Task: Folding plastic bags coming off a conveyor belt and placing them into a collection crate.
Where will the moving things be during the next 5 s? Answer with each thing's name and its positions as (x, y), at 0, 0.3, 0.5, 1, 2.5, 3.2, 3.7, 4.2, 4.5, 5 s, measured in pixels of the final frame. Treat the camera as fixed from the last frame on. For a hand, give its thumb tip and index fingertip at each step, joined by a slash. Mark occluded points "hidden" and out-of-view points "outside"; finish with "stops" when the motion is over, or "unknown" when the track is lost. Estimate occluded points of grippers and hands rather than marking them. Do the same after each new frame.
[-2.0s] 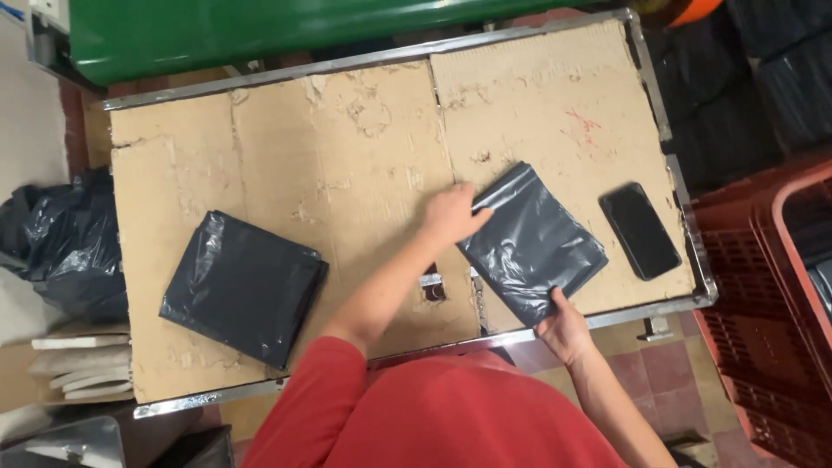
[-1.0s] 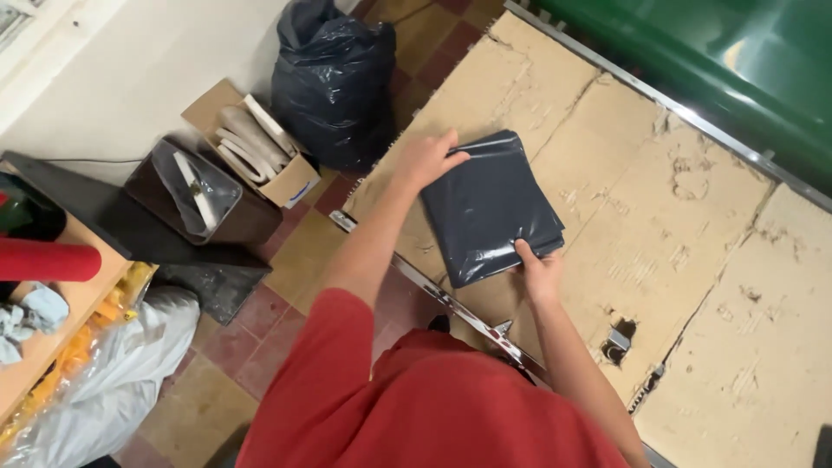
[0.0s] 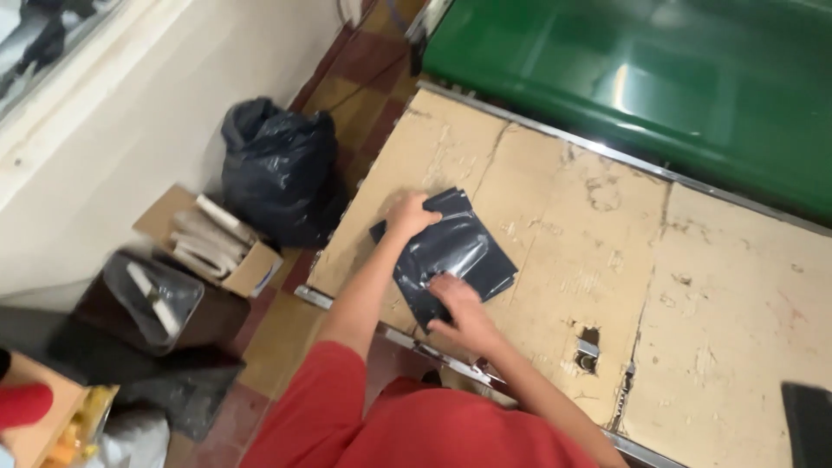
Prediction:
black plastic bag: (449, 257) (526, 298) (630, 360) outside outside hidden hidden hidden hidden hidden
left hand: (444, 217)/(429, 203) (524, 289)/(537, 272) (615, 314)/(614, 246) outside outside (485, 315)/(486, 319) (445, 240)/(442, 248) (449, 238)/(445, 246) (484, 225)/(483, 230) (541, 155)/(538, 160)
right hand: (430, 322)/(435, 282) (535, 313)/(562, 280) (624, 360)/(630, 362) outside outside (633, 329)/(668, 315) (632, 327)/(668, 314) (629, 328)/(666, 313) (652, 304)/(673, 301) (716, 221)/(707, 224)

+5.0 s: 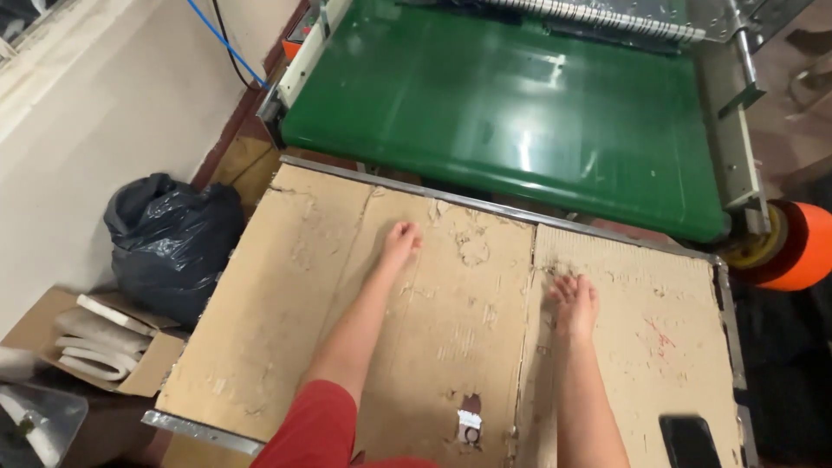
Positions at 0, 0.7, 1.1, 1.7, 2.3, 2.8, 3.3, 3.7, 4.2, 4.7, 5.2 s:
black plastic bag: hidden (427, 113) (396, 175) (352, 316) (345, 328) (333, 317) outside (367, 335) (390, 317) (381, 316) (366, 367)
black plastic bag: hidden (608, 132) (600, 235) (596, 291) stops
left hand: (416, 226)/(417, 228) (383, 179)/(399, 186) (364, 255)/(358, 267) (325, 377)/(309, 355) (334, 445)/(330, 446) (267, 460)/(266, 417) outside (216, 225)/(265, 230) (309, 259)/(297, 268) (388, 314)/(383, 292) (261, 283)/(302, 293)
right hand: (583, 275)/(580, 276) (608, 218)/(580, 229) (542, 332)/(529, 334) (443, 408)/(457, 382) (416, 391)/(429, 392) (408, 386)/(412, 358) outside (480, 287)/(479, 282) (471, 257)/(480, 258) (445, 235)/(460, 225) (451, 404)/(445, 400)

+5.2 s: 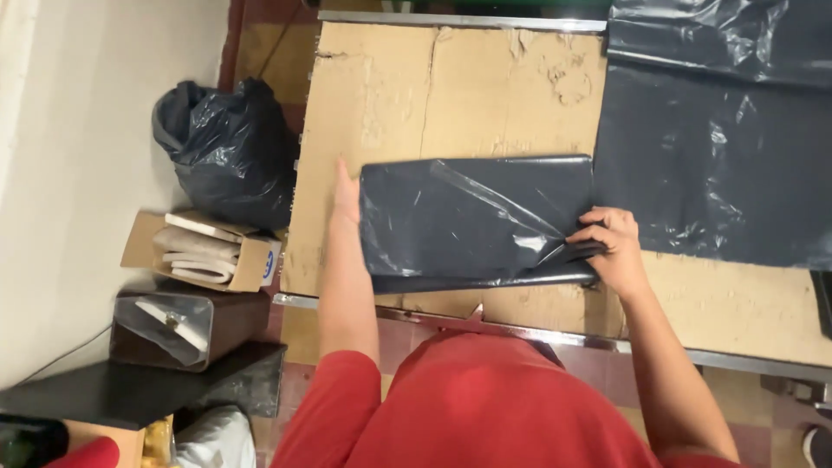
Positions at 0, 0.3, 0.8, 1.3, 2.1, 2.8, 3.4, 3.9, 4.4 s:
black plastic bag: (474, 221) (476, 229) (473, 234) (480, 259) (437, 243) (432, 235) stops
black plastic bag: (722, 117) (722, 117) (722, 117) (722, 117) (722, 117) (733, 92) (812, 57) outside (665, 183)
left hand: (344, 155)/(385, 161) (373, 184)/(358, 173) (435, 272)/(417, 225) (449, 294)/(442, 303) (456, 207)/(444, 188) (642, 230)/(639, 214) (620, 202)/(625, 191) outside (606, 89)/(606, 81)
right hand: (574, 243)/(569, 239) (595, 245)/(573, 242) (509, 208)/(526, 174) (459, 329)/(451, 312) (773, 219)/(811, 210) (820, 192)/outside outside unknown

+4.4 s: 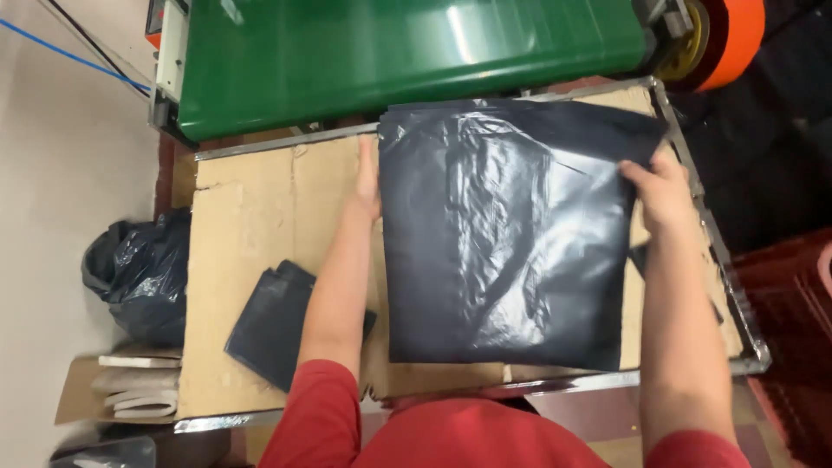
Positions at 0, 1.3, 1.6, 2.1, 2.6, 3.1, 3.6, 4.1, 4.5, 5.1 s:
black plastic bag: (507, 234) (513, 249) (505, 285) (500, 292) (516, 300) (567, 305) (575, 307) (435, 349) (319, 358) (290, 321)
left hand: (407, 179)/(411, 171) (443, 180)/(482, 198) (379, 203)/(402, 199) (426, 277)/(410, 267) (495, 385)/(480, 373) (522, 248)/(512, 263) (540, 267)/(519, 251) (368, 380)/(346, 363) (230, 324)/(225, 325) (261, 301)/(259, 296)
right hand: (621, 166)/(631, 164) (566, 192)/(574, 175) (598, 295)/(591, 295) (604, 360)/(586, 317) (478, 381)/(474, 336) (588, 348)/(571, 348) (595, 348)/(577, 348) (455, 337)/(471, 324) (337, 336)/(344, 325) (318, 329)/(330, 317)

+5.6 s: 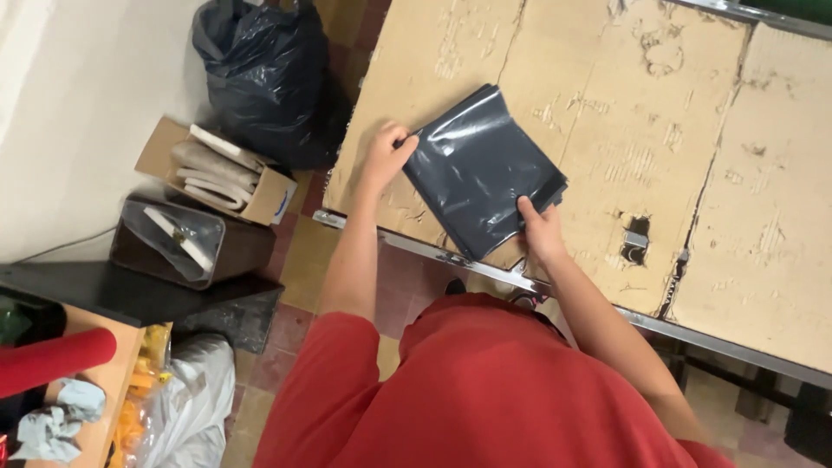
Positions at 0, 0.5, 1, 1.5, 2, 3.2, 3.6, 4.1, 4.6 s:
black plastic bag: (482, 170) (506, 180) outside outside outside outside hidden hidden hidden
left hand: (418, 143)/(406, 150) (486, 147)/(470, 125) outside outside outside (589, 213)/(584, 217) (531, 150)/(525, 148) (555, 31)/(548, 37) outside
right hand: (520, 192)/(522, 192) (535, 208)/(575, 188) outside outside outside (734, 247)/(779, 234) (646, 202)/(669, 189) (761, 94)/(763, 96) (812, 35)/(797, 44)

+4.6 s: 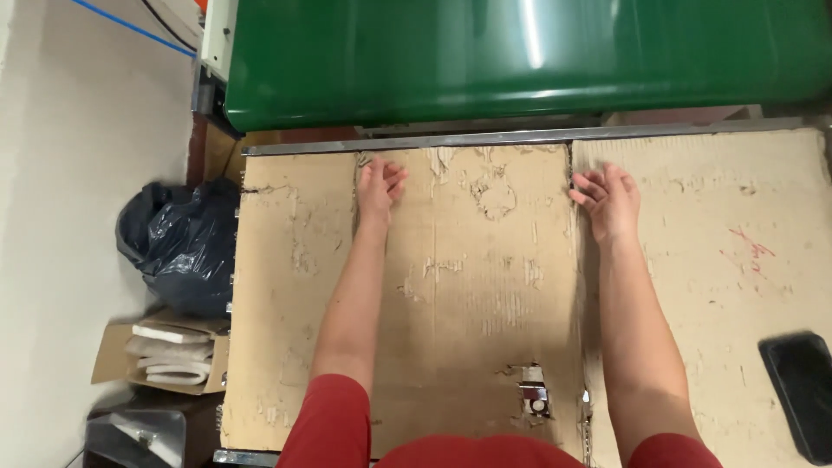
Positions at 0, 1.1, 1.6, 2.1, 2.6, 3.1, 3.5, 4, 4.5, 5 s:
black plastic bag: hidden (362, 302) outside (365, 358) (365, 338) (372, 324) (363, 341) (377, 401) (373, 417) (406, 422)
left hand: (376, 156)/(388, 163) (329, 419)/(325, 401) (252, 384)/(236, 351) (299, 428)/(285, 427) (293, 431)/(282, 431) (429, 356)/(412, 310) (320, 291)/(368, 282) (264, 330)/(282, 319) (327, 466)/(322, 460) (336, 358)/(363, 378)
right hand: (612, 163)/(607, 166) (487, 395)/(527, 348) (532, 432)/(514, 423) (481, 369)/(495, 351) (492, 352)/(509, 340) (457, 214)/(486, 205) (430, 262)/(433, 249) (504, 416)/(482, 407) outside/(371, 421) (435, 447)/(434, 447)

